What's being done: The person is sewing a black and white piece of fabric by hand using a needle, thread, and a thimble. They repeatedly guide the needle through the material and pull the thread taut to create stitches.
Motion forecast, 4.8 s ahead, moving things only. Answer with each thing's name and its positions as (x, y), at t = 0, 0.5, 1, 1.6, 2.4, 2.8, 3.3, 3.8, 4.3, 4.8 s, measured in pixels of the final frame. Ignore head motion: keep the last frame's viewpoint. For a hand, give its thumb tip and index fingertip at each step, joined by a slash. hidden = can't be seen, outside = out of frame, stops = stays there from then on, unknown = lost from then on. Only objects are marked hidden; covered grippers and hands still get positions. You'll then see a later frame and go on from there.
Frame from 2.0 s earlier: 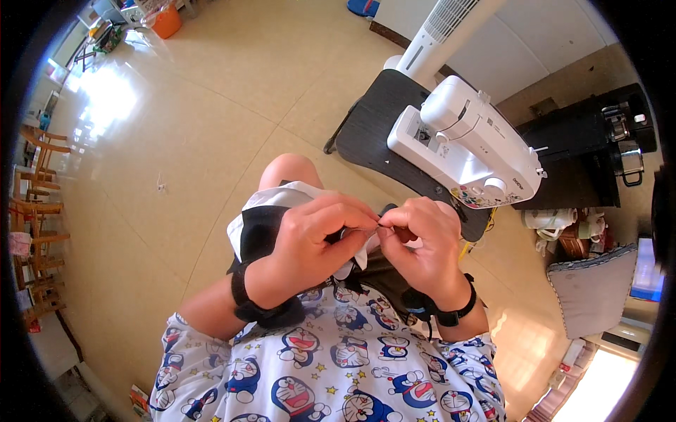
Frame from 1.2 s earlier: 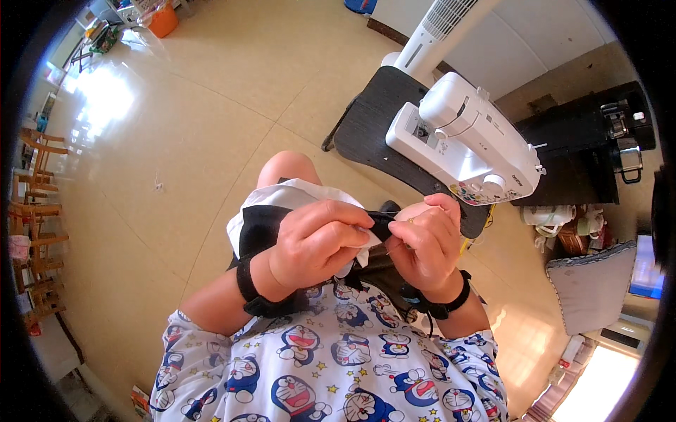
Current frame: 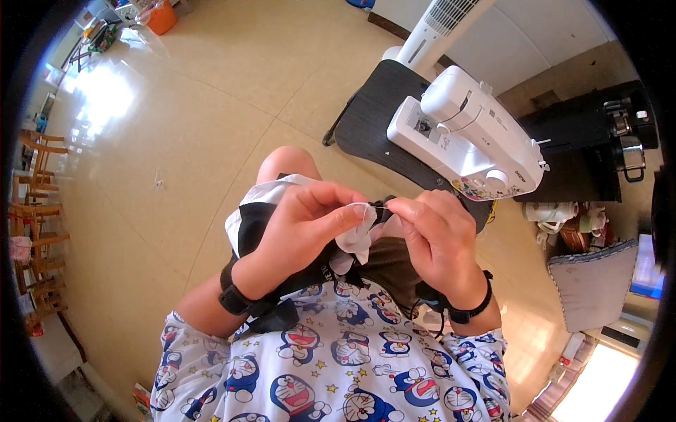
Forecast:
sewing needle with white thread: (380, 207) (388, 224) (388, 224) (389, 223) (385, 228) (374, 269) (456, 265) (544, 301) (596, 302) (585, 283)
left hand: (360, 208)/(367, 206) (372, 229)/(376, 230) (378, 237)/(380, 238) (377, 232)/(380, 233) (382, 229)/(381, 237) (382, 221)/(381, 228) (372, 217)/(375, 221) (367, 211)/(370, 217) (363, 215)/(366, 219) (358, 203)/(354, 214)
right hand: (404, 218)/(397, 205) (414, 224)/(407, 216) (413, 231)/(404, 225) (414, 232)/(403, 221) (388, 248)/(388, 233) (380, 279)/(377, 281) (498, 281)/(500, 271) (590, 334)/(587, 330) (603, 314)/(603, 314) (594, 294)/(594, 295)

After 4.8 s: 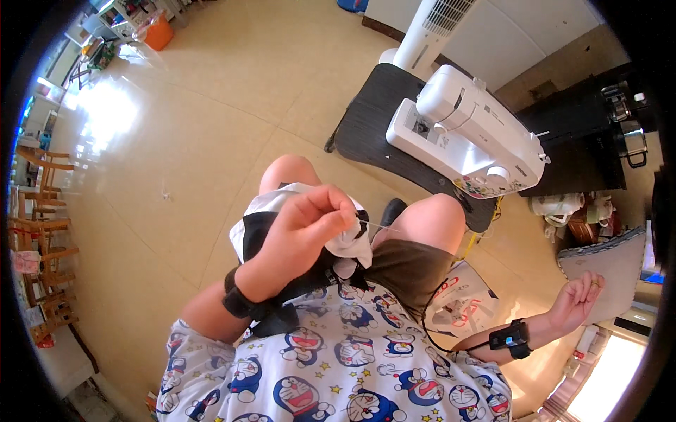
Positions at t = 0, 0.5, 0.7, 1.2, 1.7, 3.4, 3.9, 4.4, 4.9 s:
black and white fabric garment: (264, 224) (350, 247) (371, 235) (355, 254) (349, 261) (280, 235) (280, 233) (291, 228) (299, 245)
left hand: (351, 212)/(348, 223) outside outside outside (293, 293)/(273, 275) (284, 223)/(277, 220) (276, 225)/(272, 223) (237, 155)/(249, 153) (257, 193)/(268, 181)
right hand: (602, 287)/(601, 288) (613, 363)/(614, 358) (614, 366)/(615, 358) (613, 355)/(616, 344) (582, 293)/(581, 282) (485, 312)/(485, 311) (485, 320)/(488, 318) (469, 314)/(466, 310) (477, 310)/(474, 309)

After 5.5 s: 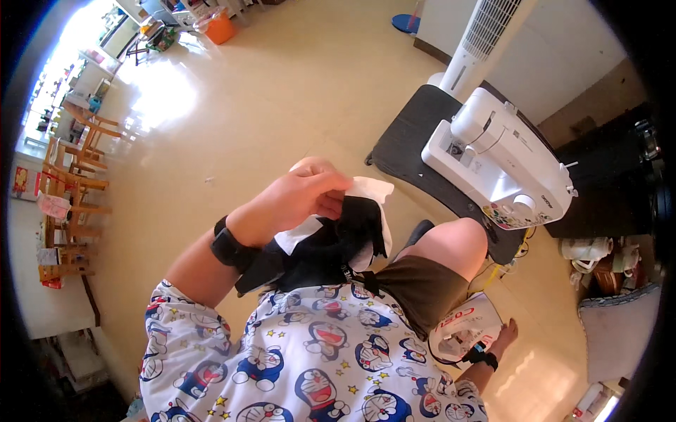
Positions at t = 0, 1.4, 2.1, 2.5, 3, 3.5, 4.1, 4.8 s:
black and white fabric garment: (333, 237) (365, 247) (343, 234) (375, 256) (366, 253) (337, 248) (358, 249) (327, 242)
small black thread snips: (490, 230) (490, 230) (490, 230) (490, 230) (490, 230) (488, 227) (421, 236) (383, 236)
left hand: (344, 175)/(348, 184) (289, 185)/(289, 182) (231, 166)/(236, 165) (294, 209)/(297, 184) (320, 225)/(322, 212) (297, 228)/(296, 220) (358, 238)/(351, 233) (365, 232)/(361, 227)
right hand: (512, 318)/(510, 315) (492, 336)/(493, 329) (489, 295)/(487, 288) (453, 297)/(452, 292) (494, 240)/(497, 233) (488, 234)/(492, 231) (418, 244)/(422, 220) (390, 243)/(391, 227)

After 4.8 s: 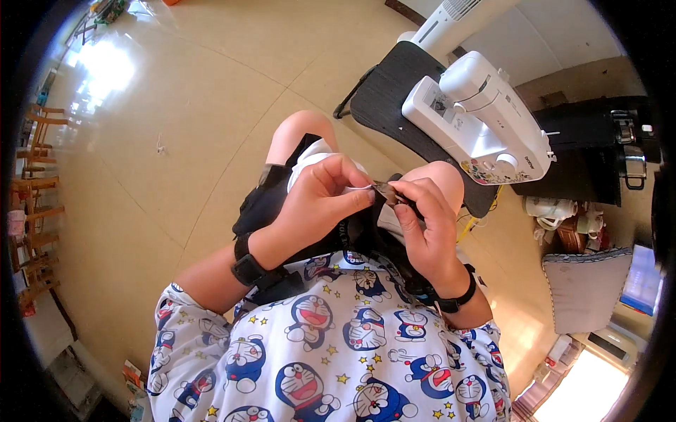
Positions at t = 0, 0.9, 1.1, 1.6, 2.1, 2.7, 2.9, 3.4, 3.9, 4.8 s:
black and white fabric garment: (322, 206) (331, 201) (331, 200) (352, 210) (339, 201) (334, 201) (334, 201) (339, 194) (340, 194) (371, 220)
small black thread snips: (395, 195) (419, 212) (421, 215) (451, 206) (400, 222) (392, 222) (410, 221) (396, 225) (387, 221) (491, 187)
left hand: (369, 192)/(363, 186) (362, 208)/(357, 206) (360, 209)/(355, 211) (334, 216)/(331, 221) (349, 217)/(352, 217) (350, 218)/(352, 216) (350, 218)/(350, 218) (341, 212)/(337, 214) (342, 214)/(340, 212) (294, 199)/(296, 193)
right hand: (399, 203)/(398, 184) (402, 217)/(404, 197) (403, 226)/(406, 204) (436, 213)/(436, 197) (396, 233)/(399, 210) (394, 232)/(396, 212) (399, 228)/(400, 206) (388, 239)/(389, 211) (380, 233)/(383, 209) (483, 192)/(486, 186)

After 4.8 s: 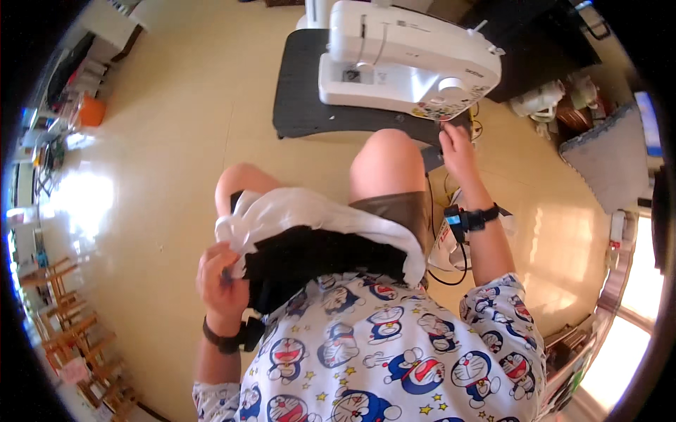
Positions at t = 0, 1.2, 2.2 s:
black and white fabric garment: (312, 241) (306, 243) (219, 176)
small black thread snips: (445, 126) (431, 134) hidden
left hand: (236, 259)/(230, 257) (234, 290)/(231, 282) (57, 162)/(64, 138)
right hand: (442, 133)/(444, 124) (409, 265)/(400, 256) outside

